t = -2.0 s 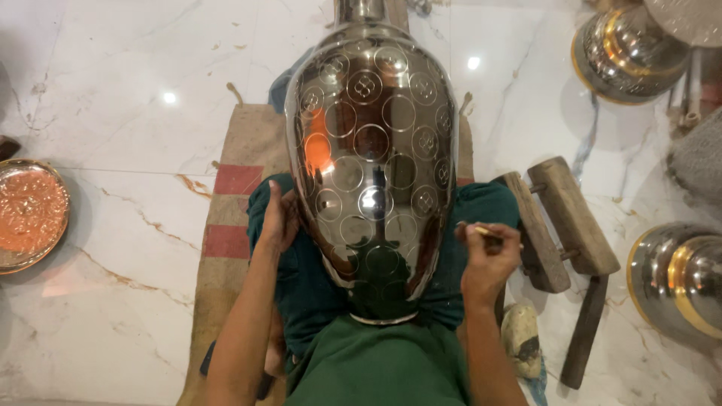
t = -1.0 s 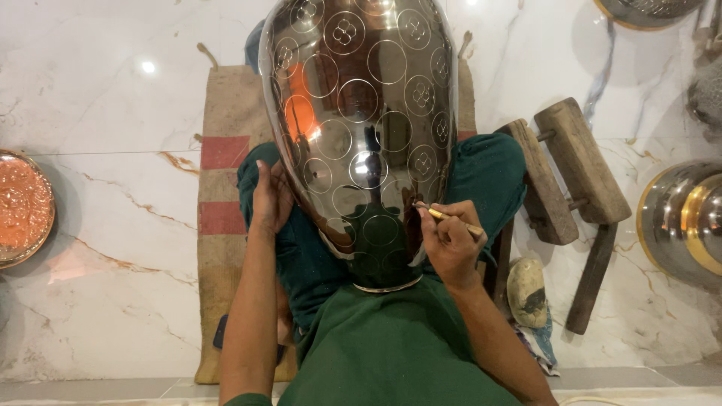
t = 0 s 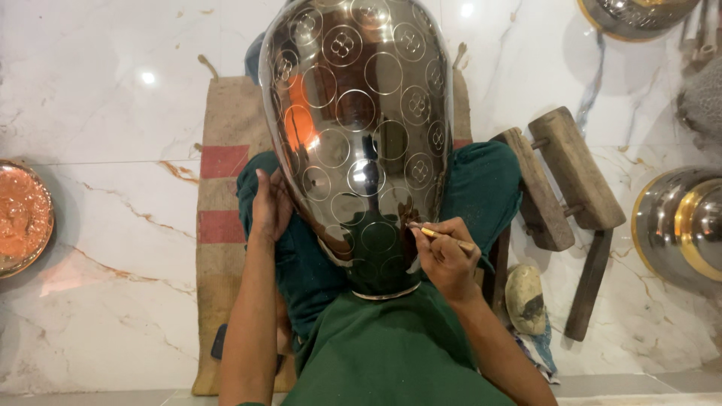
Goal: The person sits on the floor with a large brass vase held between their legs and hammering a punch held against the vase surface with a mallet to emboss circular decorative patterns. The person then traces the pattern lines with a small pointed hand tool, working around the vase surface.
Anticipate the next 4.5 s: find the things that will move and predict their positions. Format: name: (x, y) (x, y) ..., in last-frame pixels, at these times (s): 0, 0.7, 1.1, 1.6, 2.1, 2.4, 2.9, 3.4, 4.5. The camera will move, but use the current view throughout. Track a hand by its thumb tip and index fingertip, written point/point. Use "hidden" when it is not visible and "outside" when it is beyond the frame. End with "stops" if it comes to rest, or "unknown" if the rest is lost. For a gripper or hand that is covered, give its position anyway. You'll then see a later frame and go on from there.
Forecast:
small pointed tool with yellow handle: (441, 238) (466, 209) (462, 198) (468, 225) (424, 128) (407, 112) (406, 109) (412, 111) (420, 123)
left hand: (257, 166)/(296, 156) (261, 162)/(300, 150) (264, 158)/(299, 170) (225, 159)/(245, 150) (252, 175)/(253, 168) stops
right hand: (415, 230)/(435, 249) (461, 206)/(467, 188) (452, 191)/(454, 174) (452, 222)/(457, 214) (397, 128)/(403, 130) (381, 117)/(393, 119) (378, 116)/(402, 122) (385, 119)/(401, 121) (391, 134)/(415, 137)

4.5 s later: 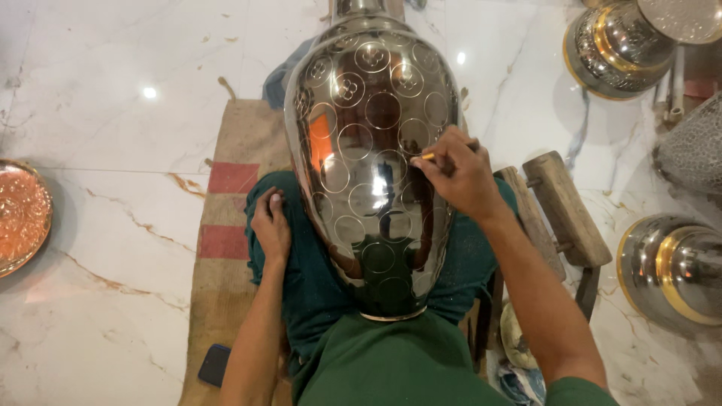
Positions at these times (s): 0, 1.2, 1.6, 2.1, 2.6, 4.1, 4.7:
small pointed tool with yellow handle: (441, 153) (439, 177) (435, 183) (434, 192) (433, 202) (436, 216) (464, 250)
right hand: (413, 161)/(435, 165) (410, 175)/(432, 191) (409, 179)/(431, 198) (407, 188)/(426, 202) (406, 200)/(429, 215) (414, 220)/(435, 226) (439, 246)/(453, 255)

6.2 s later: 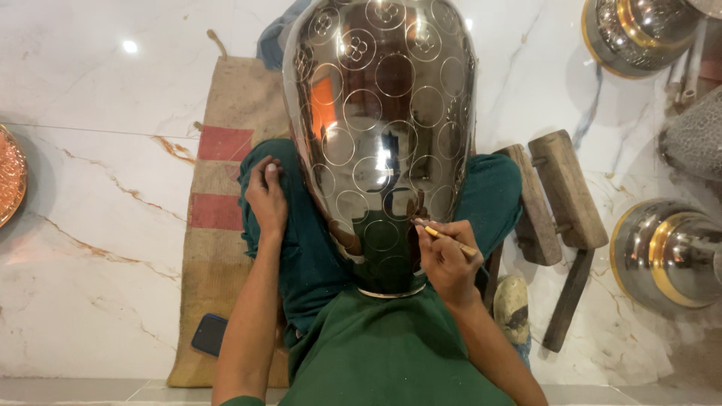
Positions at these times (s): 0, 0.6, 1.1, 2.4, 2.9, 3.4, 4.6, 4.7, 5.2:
small pointed tool with yellow handle: (444, 239) (442, 245) (512, 215) (505, 201) (475, 196) (475, 192) (475, 168) (459, 161) (451, 154)
left hand: (270, 161)/(270, 155) (271, 162)/(271, 155) (270, 157)/(271, 150) (274, 160)/(275, 145) (278, 156)/(315, 148) (298, 154)/(316, 150) (274, 163)/(256, 154) stops
right hand: (419, 226)/(436, 246) (414, 236)/(432, 250) (489, 210)/(503, 213) (500, 197)/(508, 189) (493, 181)/(496, 182) (491, 174)/(491, 172) (447, 164)/(453, 164) (433, 156)/(439, 157) (422, 146)/(439, 162)

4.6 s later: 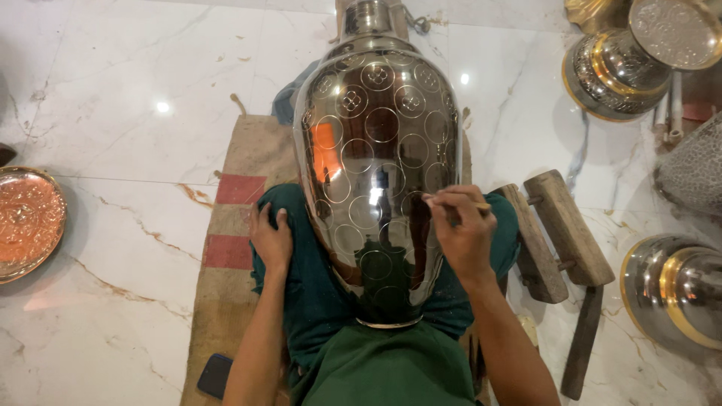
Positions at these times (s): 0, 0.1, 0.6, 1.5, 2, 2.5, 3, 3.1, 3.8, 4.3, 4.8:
small pointed tool with yellow handle: (456, 202) (440, 196) (435, 191) (431, 199) (431, 209) (435, 226) (432, 224) (433, 227) (461, 234) (440, 259) (431, 272)
right hand: (431, 199)/(436, 199) (417, 193)/(422, 193) (409, 185)/(424, 197) (406, 194)/(425, 209) (405, 206)/(426, 220) (413, 225)/(428, 230) (411, 226)/(423, 233) (412, 228)/(426, 236) (435, 233)/(452, 240) (414, 246)/(427, 259) (408, 258)/(424, 275)

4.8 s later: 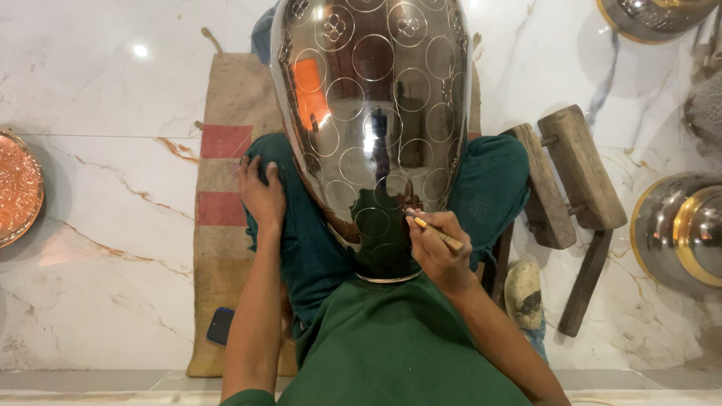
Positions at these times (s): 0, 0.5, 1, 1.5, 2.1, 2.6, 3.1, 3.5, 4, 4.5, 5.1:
small pointed tool with yellow handle: (434, 231) (436, 232) (516, 192) (468, 184) (465, 186) (482, 163) (429, 142) (426, 142) (424, 149) (422, 166) (453, 167)
left hand: (271, 162)/(258, 154) (271, 161)/(258, 153) (271, 163)/(258, 148) (276, 141)/(323, 153) (293, 152)/(318, 159) (272, 148)/(259, 140) (277, 157)/(269, 147) stops
right hand: (408, 217)/(426, 235) (408, 221)/(421, 232) (493, 188)/(505, 183) (456, 202)/(456, 158) (444, 207)/(436, 207) (452, 161)/(466, 160) (400, 140)/(416, 149) (395, 138)/(416, 154) (395, 146)/(410, 158) (393, 161)/(412, 176) (423, 166)/(438, 171)

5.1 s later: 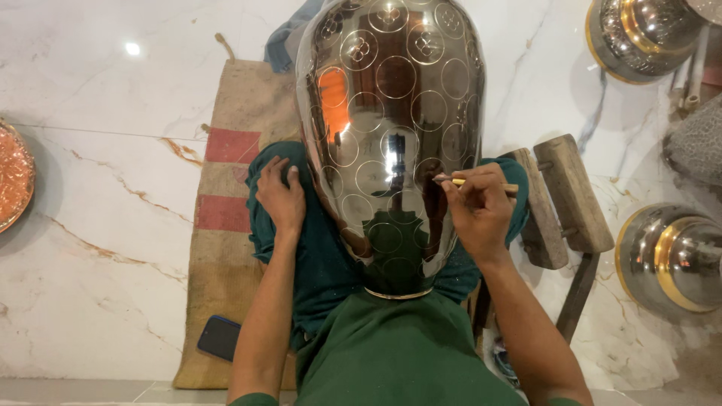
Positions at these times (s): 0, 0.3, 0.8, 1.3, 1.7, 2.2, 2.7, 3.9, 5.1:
small pointed tool with yellow handle: (475, 185) (470, 193) (450, 198) (449, 198) (452, 204) (479, 223) (454, 235) (492, 233) (486, 194)
left hand: (294, 164)/(286, 154) (294, 164)/(286, 154) (294, 165)/(286, 154) (294, 165)/(286, 154) (295, 165)/(287, 155) (294, 165)/(287, 155) (295, 166)/(289, 155) (295, 165)/(288, 154) (304, 177)/(315, 169)
right hand: (445, 182)/(459, 188) (442, 187)/(452, 188) (422, 195)/(435, 199) (425, 198)/(435, 204) (427, 203)/(445, 213) (446, 218)/(461, 225) (427, 219)/(439, 235) (464, 231)/(478, 235) (503, 173)/(504, 178)

